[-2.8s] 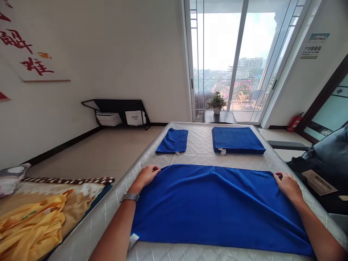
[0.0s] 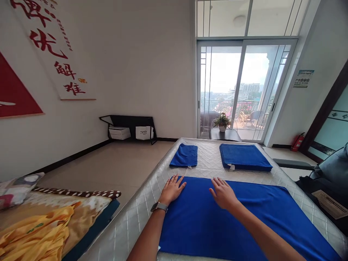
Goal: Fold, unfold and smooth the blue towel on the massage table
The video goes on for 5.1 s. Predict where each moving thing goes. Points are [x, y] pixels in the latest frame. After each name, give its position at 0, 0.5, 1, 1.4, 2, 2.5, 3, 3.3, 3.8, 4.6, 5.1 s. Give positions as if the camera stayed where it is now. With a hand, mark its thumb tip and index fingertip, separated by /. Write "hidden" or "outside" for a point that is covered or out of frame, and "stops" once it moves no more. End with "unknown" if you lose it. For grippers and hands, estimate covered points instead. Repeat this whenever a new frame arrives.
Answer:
left hand: [185, 184]/[183, 176] [182, 183]/[182, 176] [181, 184]/[181, 176] [180, 181]/[176, 175] stops
right hand: [209, 189]/[210, 180] [207, 192]/[209, 182] [272, 192]/[276, 187] [274, 193]/[279, 187] [188, 190]/[189, 182] [193, 191]/[196, 181] [250, 193]/[251, 184] [276, 194]/[278, 187] [275, 193]/[275, 186] [188, 192]/[190, 182] [259, 195]/[260, 187]

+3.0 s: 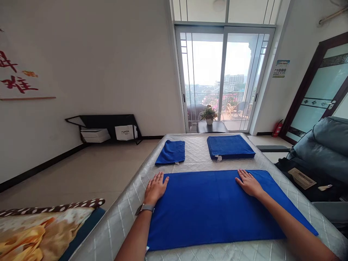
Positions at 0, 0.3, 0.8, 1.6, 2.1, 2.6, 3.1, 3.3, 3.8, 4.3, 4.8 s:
right hand: [236, 179]/[238, 171] [259, 177]/[261, 170] [258, 176]/[259, 169] [175, 188]/[179, 177] [245, 180]/[245, 172] [265, 176]/[267, 172] [190, 190]/[191, 179] [192, 186]/[193, 176] [251, 175]/[253, 170] [229, 175]/[233, 168] [157, 218]/[165, 198]

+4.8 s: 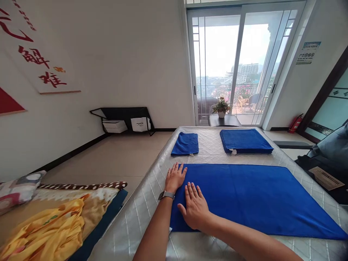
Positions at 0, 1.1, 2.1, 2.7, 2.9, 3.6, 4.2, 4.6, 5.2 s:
right hand: [179, 204]/[184, 187] [312, 216]/[302, 206] [188, 175]/[190, 167] [188, 175]/[190, 166] [190, 174]/[194, 165] [204, 170]/[208, 162] [216, 168]/[220, 161] [225, 168]/[228, 161] [241, 167]/[244, 160]

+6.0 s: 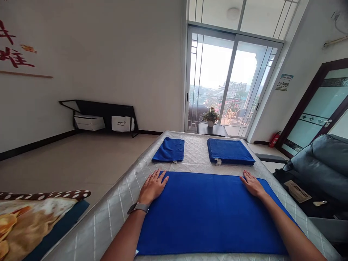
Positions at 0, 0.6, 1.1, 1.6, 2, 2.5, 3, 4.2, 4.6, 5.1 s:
right hand: [241, 178]/[243, 172] [254, 179]/[255, 174] [256, 178]/[257, 173] [195, 191]/[200, 177] [159, 212]/[168, 192] [187, 205]/[194, 189] [223, 201]/[228, 188] [270, 199]/[276, 192] [240, 199]/[247, 188] [156, 244]/[168, 208]

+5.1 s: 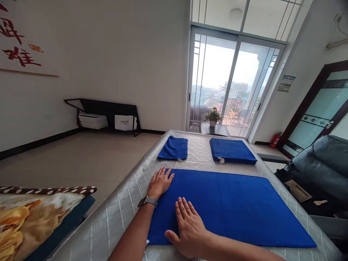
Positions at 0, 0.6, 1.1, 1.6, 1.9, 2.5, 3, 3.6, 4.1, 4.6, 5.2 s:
right hand: [166, 235]/[175, 203] [198, 221]/[203, 199] [239, 212]/[244, 197] [274, 216]/[279, 204] [276, 216]/[280, 204] [267, 206]/[273, 196] [194, 192]/[198, 181] [212, 181]/[217, 173] [250, 182]/[254, 177] [261, 181]/[265, 177] [204, 193]/[208, 182]

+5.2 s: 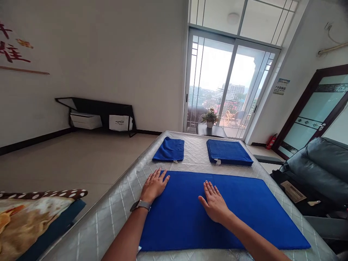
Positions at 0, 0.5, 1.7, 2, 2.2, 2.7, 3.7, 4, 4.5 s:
right hand: [200, 196]/[203, 184] [199, 199]/[204, 185] [261, 196]/[266, 189] [262, 194]/[266, 188] [253, 188]/[255, 182] [182, 190]/[185, 179] [231, 185]/[233, 177] [247, 185]/[250, 179] [257, 185]/[261, 181]

